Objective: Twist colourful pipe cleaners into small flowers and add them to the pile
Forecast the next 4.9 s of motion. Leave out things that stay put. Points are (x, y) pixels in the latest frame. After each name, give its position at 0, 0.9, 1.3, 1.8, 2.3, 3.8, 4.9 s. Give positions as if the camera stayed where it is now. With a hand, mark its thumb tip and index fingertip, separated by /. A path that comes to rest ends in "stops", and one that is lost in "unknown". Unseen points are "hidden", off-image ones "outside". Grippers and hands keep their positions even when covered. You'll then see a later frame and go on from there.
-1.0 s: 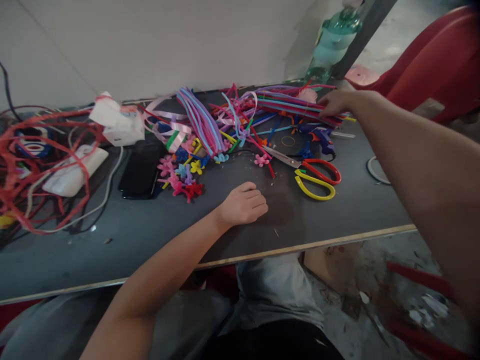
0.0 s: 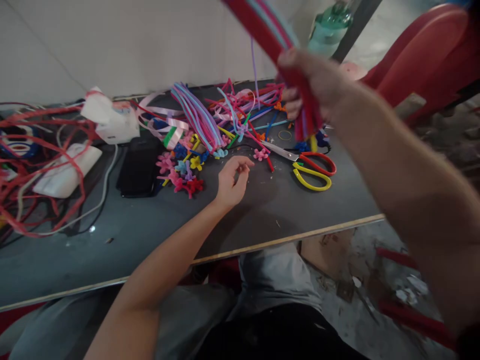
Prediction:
bundle of mostly red multicoloured pipe cleaners: (279, 50) (260, 105) (260, 104) (255, 74) (258, 99) (260, 98) (246, 94)
left hand: (245, 168)/(252, 167) (250, 162)/(245, 170) (255, 166)/(245, 159) (251, 162)/(243, 154) (242, 158)/(245, 169) (243, 159)/(242, 159) (215, 152)/(219, 139)
right hand: (270, 74)/(262, 89) (249, 117)/(246, 131) (254, 117)/(244, 129) (245, 119)/(240, 126) (243, 127)/(252, 133) (242, 127)/(236, 137) (244, 142)/(241, 133)

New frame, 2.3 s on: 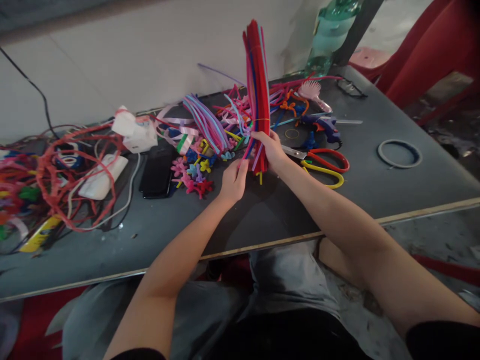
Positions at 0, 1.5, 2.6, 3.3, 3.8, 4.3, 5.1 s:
bundle of mostly red multicoloured pipe cleaners: (258, 100) (260, 99) (247, 96) (247, 92) (254, 113) (253, 122) (255, 115)
left hand: (246, 158)/(251, 169) (247, 159)/(248, 159) (221, 154)/(225, 141) (246, 157)/(239, 151) (241, 156)/(240, 146) (257, 168)/(254, 160) (248, 158)/(244, 160)
right hand: (246, 128)/(256, 134) (246, 129)/(242, 138) (249, 143)/(246, 134) (238, 145)/(242, 139) (244, 142)/(250, 140) (246, 138)/(258, 145) (244, 139)/(254, 147)

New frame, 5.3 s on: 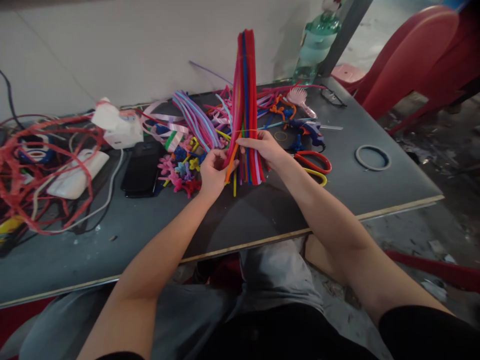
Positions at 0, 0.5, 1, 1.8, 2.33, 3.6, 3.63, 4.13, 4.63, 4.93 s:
bundle of mostly red multicoloured pipe cleaners: (245, 108) (242, 93) (317, 35) (302, 110) stops
orange pipe cleaner: (233, 156) (230, 149) (257, 136) (285, 135) (271, 148) (269, 139) (268, 139) (278, 157) (236, 140) (232, 141)
left hand: (243, 161)/(230, 160) (216, 148)/(233, 162) (227, 157)/(230, 165) (221, 149)/(226, 160) (233, 157)/(240, 162) (241, 161)/(235, 159) (241, 161)/(235, 160) (251, 176)/(253, 174) (229, 152)/(224, 153) (226, 149)/(221, 148)
right hand: (234, 140)/(243, 147) (230, 140)/(234, 140) (293, 78)/(299, 73) (237, 147)/(231, 148) (252, 150)/(249, 154) unknown

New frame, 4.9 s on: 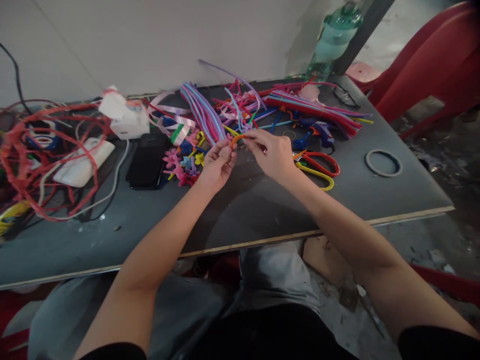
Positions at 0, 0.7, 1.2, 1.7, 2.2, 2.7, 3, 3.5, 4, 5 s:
orange pipe cleaner: (239, 138) (231, 145) (234, 153) (235, 153) (238, 151) (239, 162) (232, 154) (236, 157) (237, 150) (235, 145)
left hand: (232, 146)/(227, 144) (229, 149)/(225, 147) (232, 154)/(228, 151) (238, 157)/(223, 150) (228, 145)/(227, 140) (241, 163)/(237, 162) (234, 150)/(230, 162) (238, 155)/(233, 160) (236, 148)/(232, 160) (229, 148)/(235, 149)
right hand: (245, 140)/(240, 136) (232, 149)/(229, 151) (235, 153)/(229, 158) (233, 159)/(236, 161) (233, 155)/(241, 162) (237, 169)/(245, 170) (240, 157)/(238, 160) (240, 162)/(243, 165) (242, 153)/(243, 157) (230, 151)/(238, 159)

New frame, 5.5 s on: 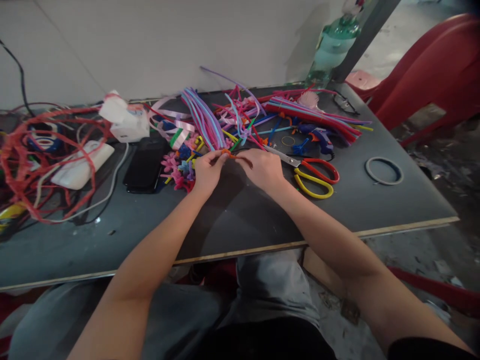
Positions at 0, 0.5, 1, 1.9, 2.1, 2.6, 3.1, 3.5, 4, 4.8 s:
orange pipe cleaner: (231, 156) (239, 156) (233, 152) (238, 161) (238, 170) (235, 164) (235, 159) (235, 162) (232, 155) (236, 156)
left hand: (230, 151)/(229, 155) (235, 153)/(234, 161) (229, 151)/(229, 155) (228, 158)/(238, 153) (231, 161)/(235, 160) (235, 158)/(231, 166) (234, 158)/(231, 161) stops
right hand: (238, 159)/(235, 159) (253, 141)/(249, 142) (235, 158)/(230, 161) (236, 165)/(245, 168) (237, 174)/(247, 177) (244, 167)/(241, 171) (242, 165)/(239, 168) (239, 164)/(239, 168) (235, 160)/(235, 164) (236, 149)/(236, 154)

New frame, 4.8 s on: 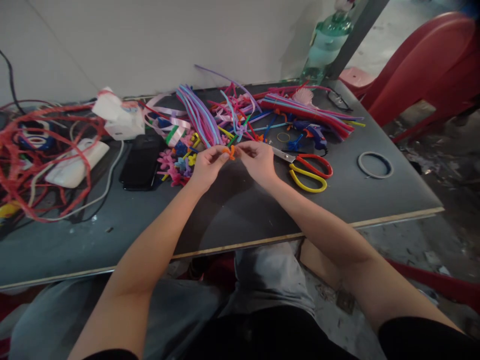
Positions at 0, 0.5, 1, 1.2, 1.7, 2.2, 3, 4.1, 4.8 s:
orange pipe cleaner: (232, 152) (228, 147) (227, 149) (228, 146) (228, 150) (229, 149) (227, 149) (236, 171) (238, 170)
left hand: (232, 153)/(229, 154) (229, 148)/(226, 149) (224, 145)/(224, 148) (227, 146)/(223, 148) (228, 149)/(227, 149) (228, 148)/(226, 149) (222, 144)/(227, 146) (232, 169)/(232, 172) (236, 164)/(238, 164)
right hand: (231, 145)/(231, 150) (228, 146)/(226, 150) (228, 147)/(230, 152) (227, 146)/(227, 150) (233, 151)/(228, 150) (228, 149)/(227, 154) (225, 146)/(230, 154) (239, 168)/(237, 175) (237, 168)/(239, 175)

